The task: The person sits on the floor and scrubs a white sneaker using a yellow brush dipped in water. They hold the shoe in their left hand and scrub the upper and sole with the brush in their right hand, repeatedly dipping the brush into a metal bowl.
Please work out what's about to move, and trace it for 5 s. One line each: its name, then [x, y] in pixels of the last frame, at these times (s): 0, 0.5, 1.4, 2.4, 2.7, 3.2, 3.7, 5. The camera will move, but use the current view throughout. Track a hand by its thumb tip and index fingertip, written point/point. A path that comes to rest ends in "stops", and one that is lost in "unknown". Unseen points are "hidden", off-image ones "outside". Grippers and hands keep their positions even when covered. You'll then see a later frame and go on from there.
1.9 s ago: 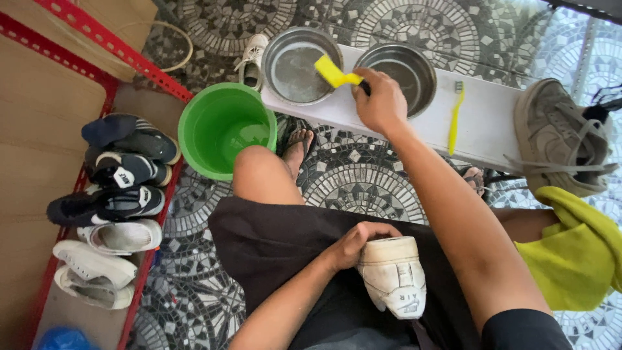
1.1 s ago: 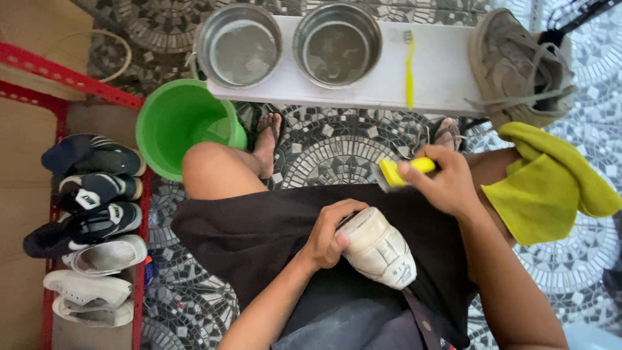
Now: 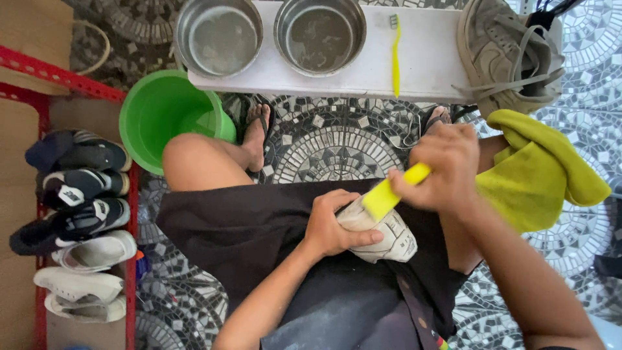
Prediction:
yellow scrub brush: [396, 191] [381, 203] [392, 195] [389, 197] [393, 185] [377, 211] [398, 186] [400, 180]
right hand: [387, 171]/[420, 174] [375, 179]/[408, 182] [381, 176]/[415, 181] [381, 178]/[414, 182] [384, 169]/[417, 174] [372, 186]/[405, 189] [390, 171]/[422, 176] [392, 166]/[423, 171]

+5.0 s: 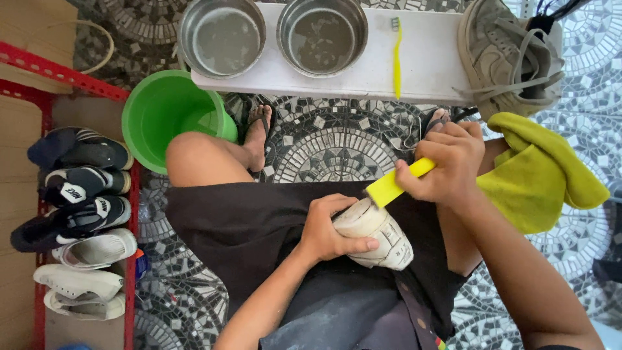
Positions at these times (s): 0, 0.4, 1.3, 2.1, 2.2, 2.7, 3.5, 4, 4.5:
yellow scrub brush: [399, 181] [398, 200] [403, 197] [396, 204] [391, 212] [408, 185] [394, 211] [405, 182] [384, 222]
right hand: [392, 167]/[423, 172] [391, 177]/[422, 184] [396, 180]/[423, 187] [388, 184]/[416, 192] [386, 187]/[416, 192] [398, 172]/[425, 181] [393, 186]/[423, 192] [396, 170]/[424, 173] [379, 189]/[410, 191]

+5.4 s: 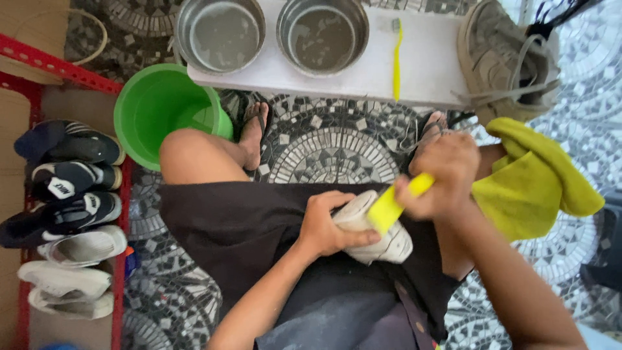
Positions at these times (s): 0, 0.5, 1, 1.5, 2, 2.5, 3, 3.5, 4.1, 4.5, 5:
white sneaker: [374, 229] [374, 232] [376, 231] [376, 235] [378, 236] [374, 232] [377, 231] [378, 223] [373, 234] [364, 241] [356, 240]
yellow scrub brush: [398, 200] [400, 196] [402, 191] [396, 201] [401, 199] [397, 199] [388, 220] [405, 182] [399, 193] [390, 196] [373, 212]
left hand: [372, 244]/[357, 206] [373, 247]/[354, 208] [377, 246]/[358, 208] [377, 250]/[359, 210] [378, 252]/[362, 210] [373, 245]/[356, 208] [373, 236]/[358, 206] [380, 239]/[358, 203] [373, 254]/[356, 211] [360, 260]/[347, 213] [349, 264]/[341, 213]
right hand: [392, 183]/[418, 187] [395, 177]/[420, 181] [393, 175]/[420, 181] [389, 179]/[418, 182] [390, 181]/[420, 183] [392, 179]/[419, 182] [388, 192]/[418, 199] [401, 169]/[428, 176] [393, 178]/[417, 186] [382, 182]/[401, 192] [365, 187]/[387, 199]

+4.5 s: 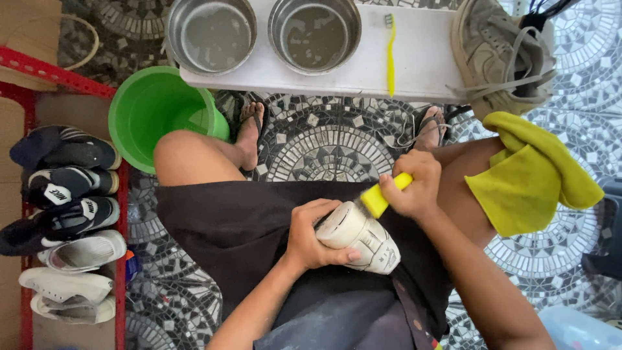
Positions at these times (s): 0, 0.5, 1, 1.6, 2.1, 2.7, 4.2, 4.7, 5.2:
white sneaker: [361, 238] [353, 238] [355, 241] [361, 241] [363, 241] [362, 239] [371, 227] [370, 226] [373, 220]
yellow scrub brush: [386, 192] [369, 209] [372, 190] [381, 198] [376, 210] [384, 187] [377, 215] [401, 182] [376, 220]
left hand: [357, 258]/[343, 211] [346, 262]/[337, 212] [350, 260]/[340, 213] [360, 258]/[345, 212] [362, 257]/[347, 212] [359, 260]/[346, 212] [372, 241]/[352, 202] [375, 242]/[351, 203] [369, 233]/[353, 200]
right hand: [377, 178]/[396, 188] [359, 184]/[383, 195] [363, 177]/[384, 185] [370, 179]/[399, 183] [366, 188]/[397, 190] [373, 174]/[399, 179] [373, 183]/[403, 186] [393, 168]/[413, 173] [374, 189]/[404, 191]

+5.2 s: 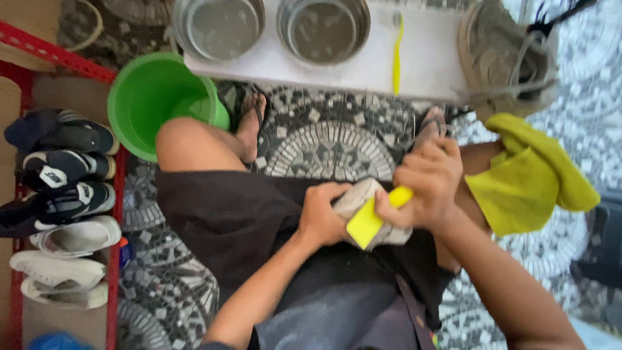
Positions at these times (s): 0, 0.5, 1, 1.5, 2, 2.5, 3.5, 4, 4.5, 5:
yellow scrub brush: [378, 215] [403, 181] [387, 200] [400, 183] [395, 186] [392, 193] [381, 207] [404, 173] [389, 201] [398, 189]
right hand: [378, 184]/[406, 188] [402, 162]/[429, 170] [388, 173]/[415, 182] [396, 167]/[424, 175] [394, 165]/[421, 169] [387, 172]/[418, 174] [381, 177]/[410, 179] [398, 158]/[421, 163] [386, 171]/[414, 175] [389, 171]/[419, 172]

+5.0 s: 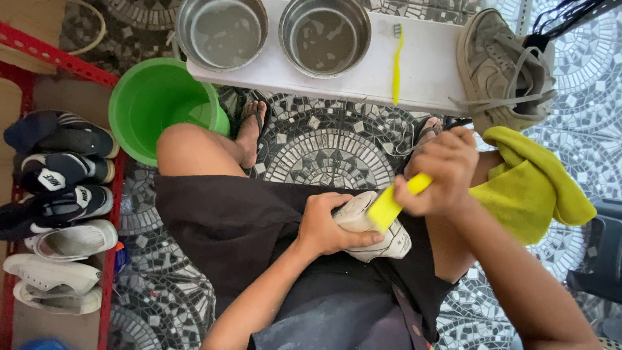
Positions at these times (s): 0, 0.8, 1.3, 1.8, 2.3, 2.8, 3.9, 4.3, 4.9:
white sneaker: [373, 228] [353, 238] [344, 245] [344, 243] [337, 220] [339, 193] [335, 190] [328, 187] [316, 179]
yellow scrub brush: [398, 199] [417, 163] [403, 180] [396, 173] [386, 168] [390, 163] [333, 45] [329, 30] [242, 36]
left hand: [378, 246]/[356, 207] [346, 259]/[342, 207] [334, 279]/[341, 205] [329, 289]/[336, 204] [335, 261]/[319, 181] [341, 222]/[315, 165] [342, 215]/[315, 161] [336, 202]/[312, 158] [323, 186]/[312, 157]
right hand: [388, 181]/[418, 183] [414, 147]/[425, 164] [410, 185]/[395, 201] [396, 186]/[388, 196] [386, 190]/[381, 183] [391, 183]/[385, 177] [341, 55]/[343, 40] [337, 43]/[340, 23] [251, 41]/[245, 26]

